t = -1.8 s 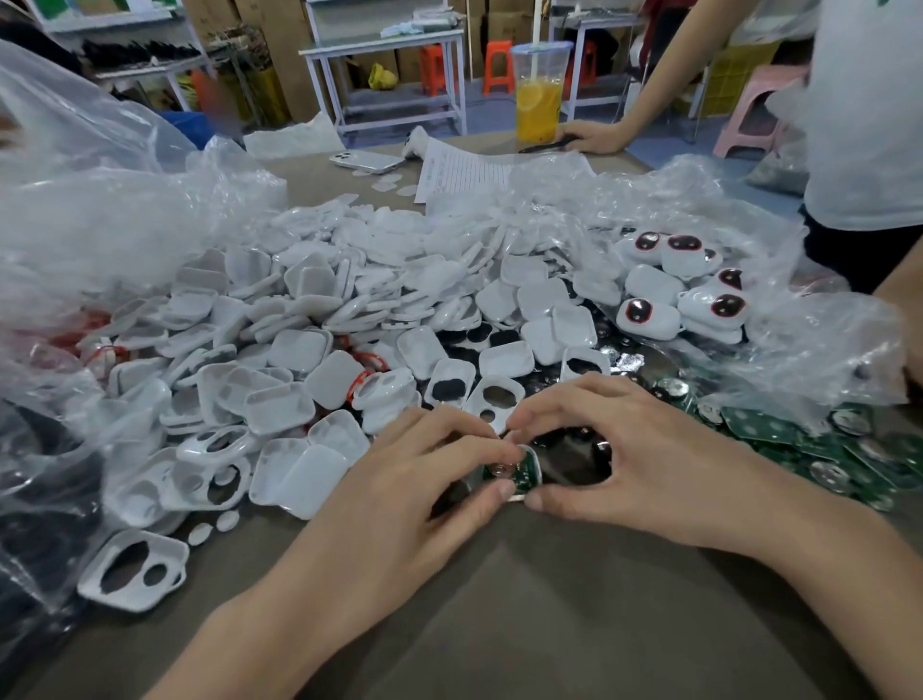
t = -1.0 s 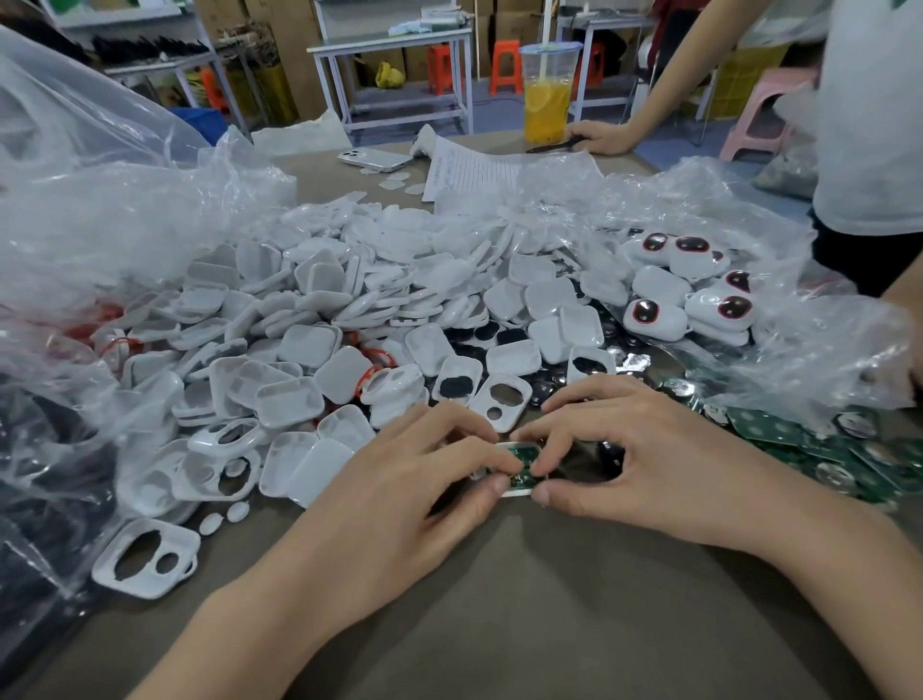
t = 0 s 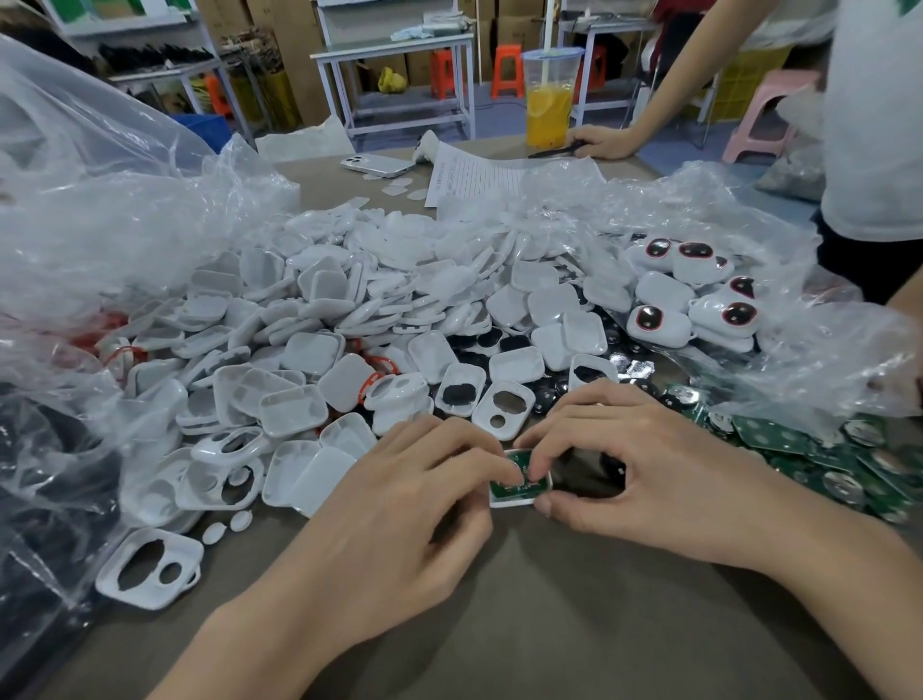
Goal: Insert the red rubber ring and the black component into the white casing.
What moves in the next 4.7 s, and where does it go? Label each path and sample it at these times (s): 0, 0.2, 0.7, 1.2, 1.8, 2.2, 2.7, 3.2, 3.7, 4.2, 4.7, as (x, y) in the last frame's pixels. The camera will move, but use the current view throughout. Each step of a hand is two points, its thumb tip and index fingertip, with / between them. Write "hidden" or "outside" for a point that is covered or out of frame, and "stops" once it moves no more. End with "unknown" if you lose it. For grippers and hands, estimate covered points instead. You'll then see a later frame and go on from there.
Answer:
white plastic lid: hidden hidden hidden hidden hidden hidden (373, 374) (420, 353) (384, 371) (370, 382) (371, 376)
left hand: (477, 492)/(512, 485) (485, 487)/(510, 488) (515, 491)/(533, 486) (524, 502)/(535, 490) (417, 404)/(424, 392) (371, 400)/(396, 372) (347, 385)/(370, 353) (388, 353)/(389, 333) (357, 369)/(375, 364) (364, 377)/(375, 363) (367, 365)/(379, 355)
right hand: (536, 513)/(530, 492) (537, 515)/(521, 473) (536, 515)/(516, 451) (541, 514)/(520, 448) (537, 490)/(517, 436) (543, 361)/(518, 347) (525, 341)/(493, 326) (474, 357)/(464, 321) (536, 348)/(523, 317) (523, 358)/(521, 338) (538, 354)/(545, 342)

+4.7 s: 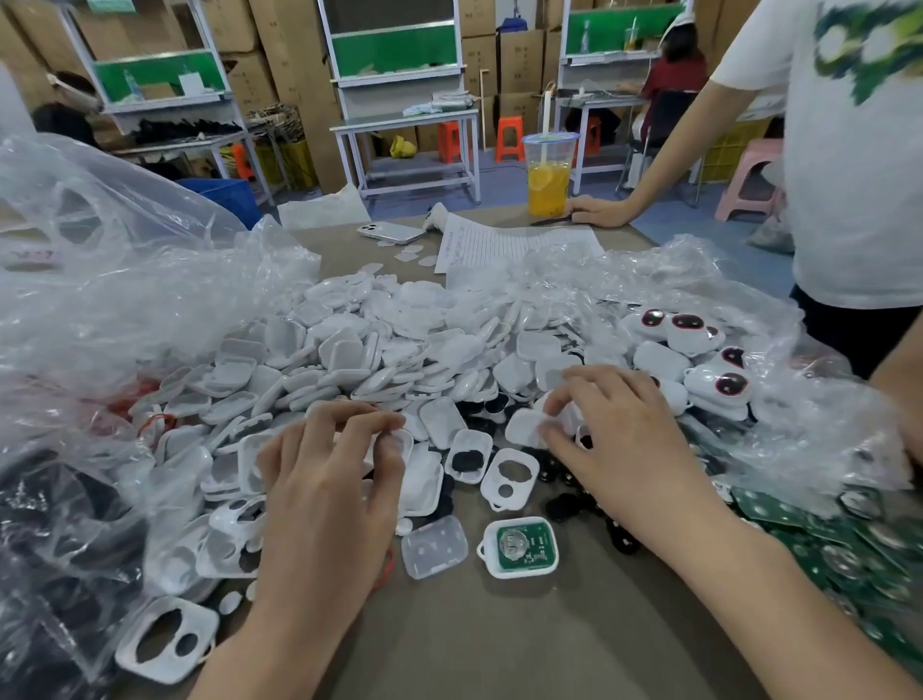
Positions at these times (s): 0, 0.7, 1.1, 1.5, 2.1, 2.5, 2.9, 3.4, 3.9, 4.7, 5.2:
white casing with keyring loop: (519, 547) (519, 547) (519, 547) (519, 547) (519, 547) (519, 547) (519, 547) (517, 553) (510, 555) (514, 570) (513, 566)
green circuit board: (524, 546) (524, 546) (524, 546) (524, 546) (524, 546) (524, 546) (524, 546) (521, 552) (514, 552) (519, 567) (517, 563)
white plastic lid: (529, 427) (473, 438) (469, 435) (474, 435) (469, 449) (462, 439) (471, 480) (421, 440) stops
white plastic lid: (387, 446) (368, 445) (368, 445) (368, 445) (368, 445) (368, 445) (368, 445) hidden hidden hidden hidden
left hand: (384, 437)/(394, 424) (479, 473)/(463, 427) (467, 469)/(457, 415) (468, 471)/(464, 414) (491, 463)/(471, 427) (481, 466)/(453, 402) (488, 498)/(481, 451) (440, 453)/(425, 421) stops
right hand: (543, 423)/(549, 410) (495, 433)/(504, 435) (487, 445)/(495, 418) (512, 419)/(489, 398) (488, 427)/(469, 435) (494, 431)/(477, 423) (495, 446)/(480, 423) (531, 594)/(499, 513) (532, 603)/(487, 512) (519, 572)/(503, 555) (518, 592)/(502, 543)

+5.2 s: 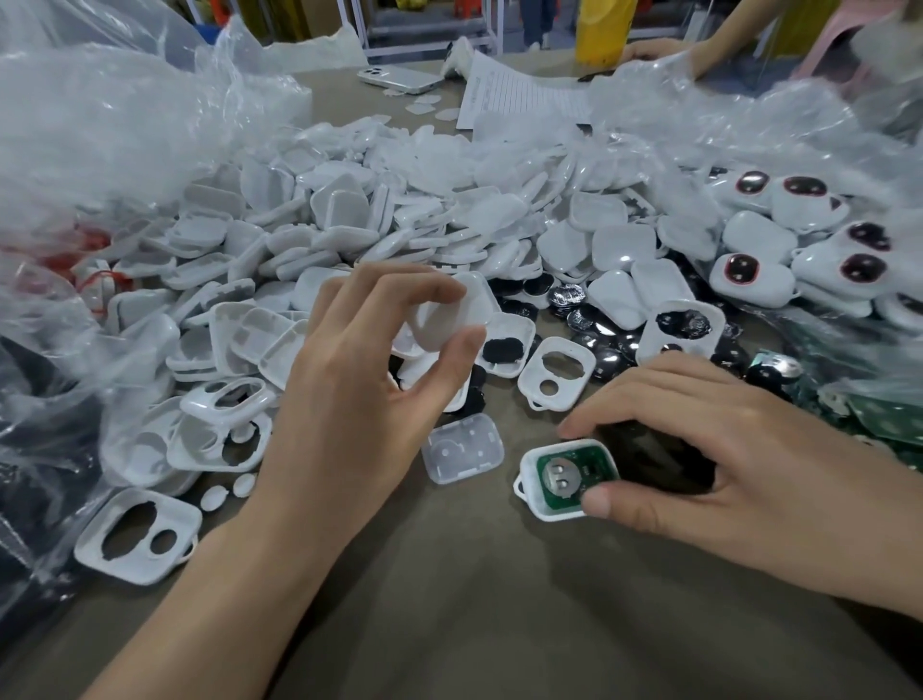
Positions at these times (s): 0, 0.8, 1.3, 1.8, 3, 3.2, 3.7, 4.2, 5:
white casing with keyring loop: (567, 479) (571, 481) (574, 480) (573, 481) (580, 471) (581, 469) (581, 469) (580, 469) (594, 468)
white plastic lid: (448, 313) (447, 314) (460, 313) (465, 316) (577, 463) (579, 461) (580, 461) (583, 460) (598, 461)
left hand: (474, 329)/(456, 293) (474, 330)/(456, 295) (485, 322)/(461, 295) (489, 327)/(469, 303) (607, 504)/(585, 467) (608, 499)/(585, 476) (615, 494)/(586, 478) (606, 494)/(582, 481) (605, 487)/(605, 457)
right hand: (585, 516)/(558, 453) (589, 531)/(562, 494) (607, 547)/(568, 436) (605, 541)/(556, 425) (591, 524)/(557, 383) (591, 522)/(554, 380) (589, 517)/(556, 387) (583, 517)/(550, 396) (592, 503)/(551, 397)

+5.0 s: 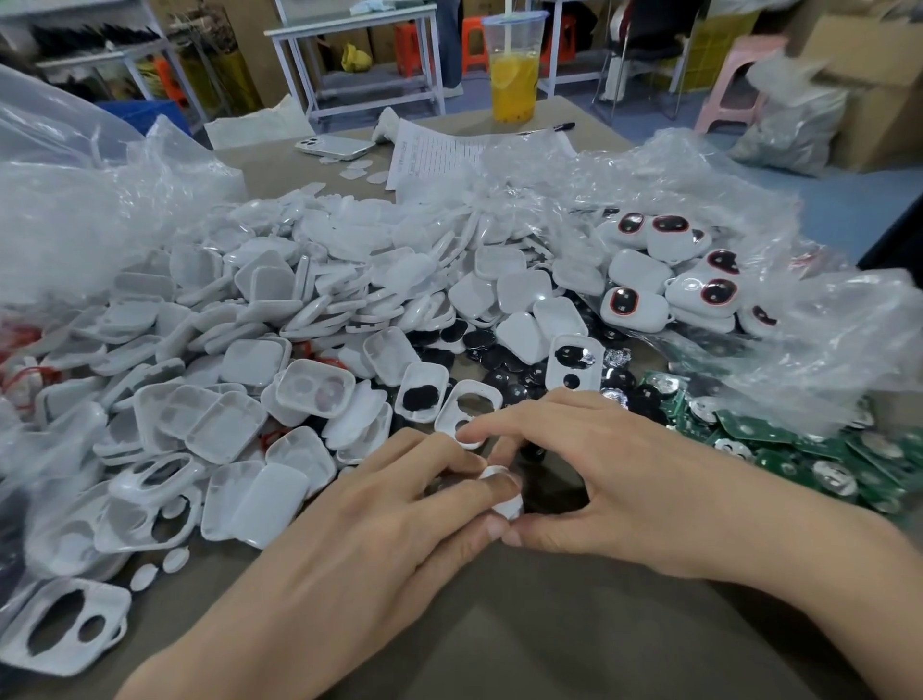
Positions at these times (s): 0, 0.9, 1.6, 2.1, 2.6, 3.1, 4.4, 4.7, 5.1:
white casing with keyring loop: (493, 499) (493, 496) (491, 494) (486, 497) (482, 507) (477, 514) (450, 433) (445, 378) (430, 389)
white plastic lid: (496, 492) (497, 488) (494, 489) (488, 492) (479, 503) (477, 509) (449, 422) (444, 370) (430, 383)
left hand: (498, 517)/(508, 487) (495, 514)/(507, 492) (506, 510)/(519, 493) (510, 513)/(522, 500) (519, 507)/(528, 491) (472, 503)/(500, 496) (445, 440)/(443, 427) (435, 391)/(434, 382) (421, 392)/(423, 396)
right hand: (494, 533)/(450, 438) (490, 533)/(449, 429) (488, 534)/(446, 429) (494, 539)/(451, 438) (492, 544)/(473, 436) (500, 531)/(503, 490) (462, 434)/(457, 397) (453, 379)/(454, 357) (441, 396)/(443, 377)

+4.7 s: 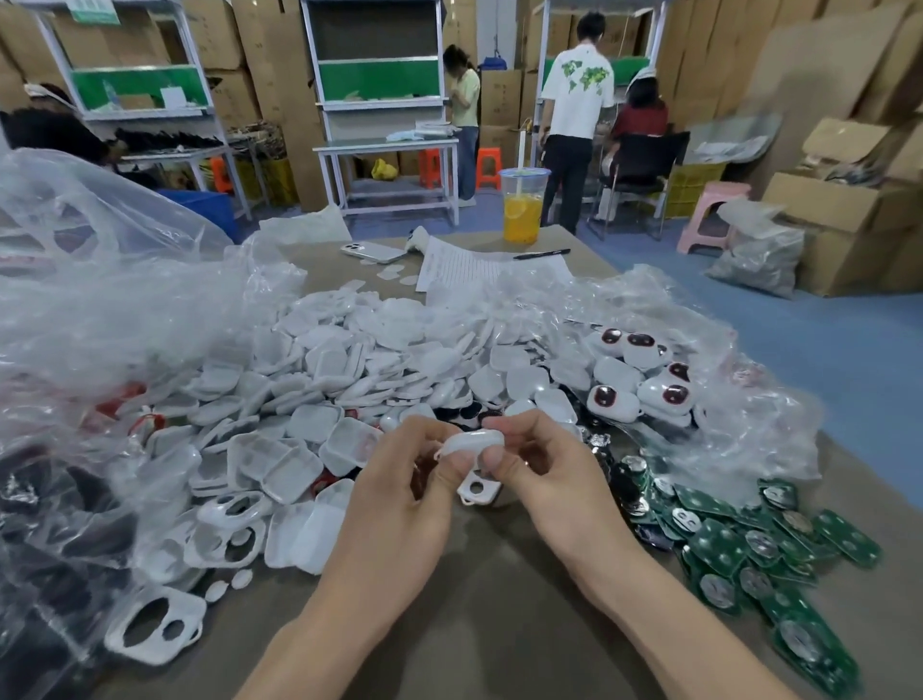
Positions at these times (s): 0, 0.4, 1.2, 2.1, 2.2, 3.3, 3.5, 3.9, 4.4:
left hand: (466, 453)/(465, 446) (457, 452)/(457, 455) (467, 450)/(462, 448) (463, 449)/(468, 435) (464, 449)/(470, 436) (463, 441)/(467, 434) (469, 434)/(471, 424) (476, 450)/(490, 422) (470, 455)/(476, 436)
right hand: (476, 447)/(479, 430) (466, 459)/(473, 443) (475, 435)/(472, 407) (474, 438)/(469, 410) (474, 441)/(469, 411) (472, 444)/(459, 416) (470, 441)/(460, 412) (490, 422)/(478, 412) (484, 427)/(473, 417)

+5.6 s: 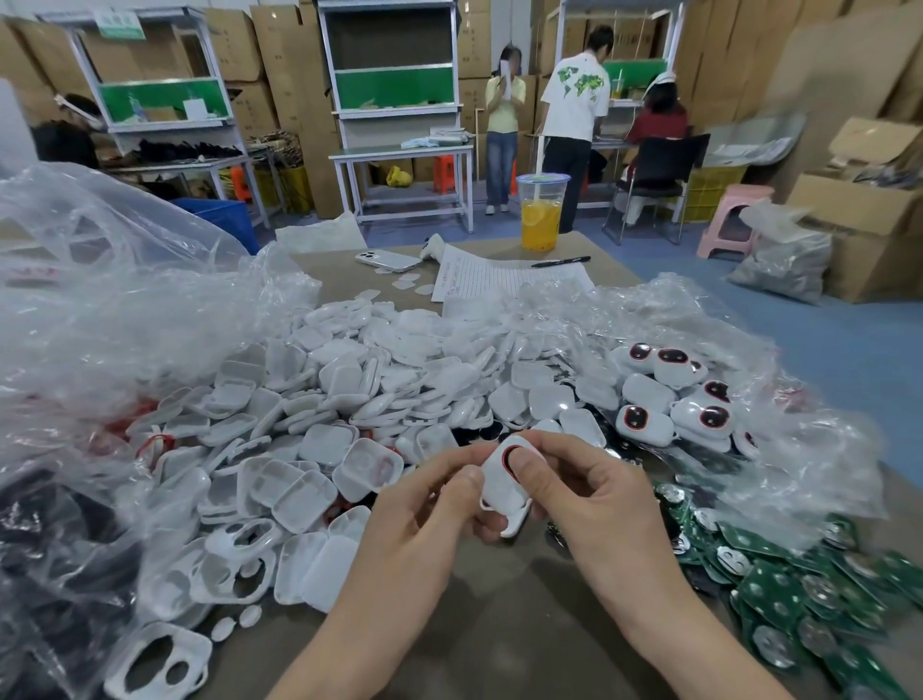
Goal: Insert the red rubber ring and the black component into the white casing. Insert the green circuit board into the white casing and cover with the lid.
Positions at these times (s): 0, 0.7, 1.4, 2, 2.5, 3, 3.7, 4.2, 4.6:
white casing with keyring loop: (511, 475) (496, 474) (516, 444) (643, 375) (661, 383) (660, 396) stops
white plastic shell piece: hidden hidden hidden hidden hidden hidden hidden (431, 406) (521, 438)
left hand: (484, 467)/(514, 445) (498, 487)/(503, 463) (522, 451)/(517, 424) (634, 385)/(638, 370) (653, 378)/(646, 371) (519, 513)/(508, 465) (419, 464)/(421, 451) (419, 456)/(414, 452) (421, 445)/(425, 440)
right hand: (519, 451)/(507, 439) (507, 459)/(497, 444) (632, 402)/(598, 393) (706, 419)/(696, 398) (705, 421)/(699, 401) (568, 452)/(534, 426) (448, 420)/(431, 381) (441, 414)/(443, 405) (486, 460)/(515, 461)

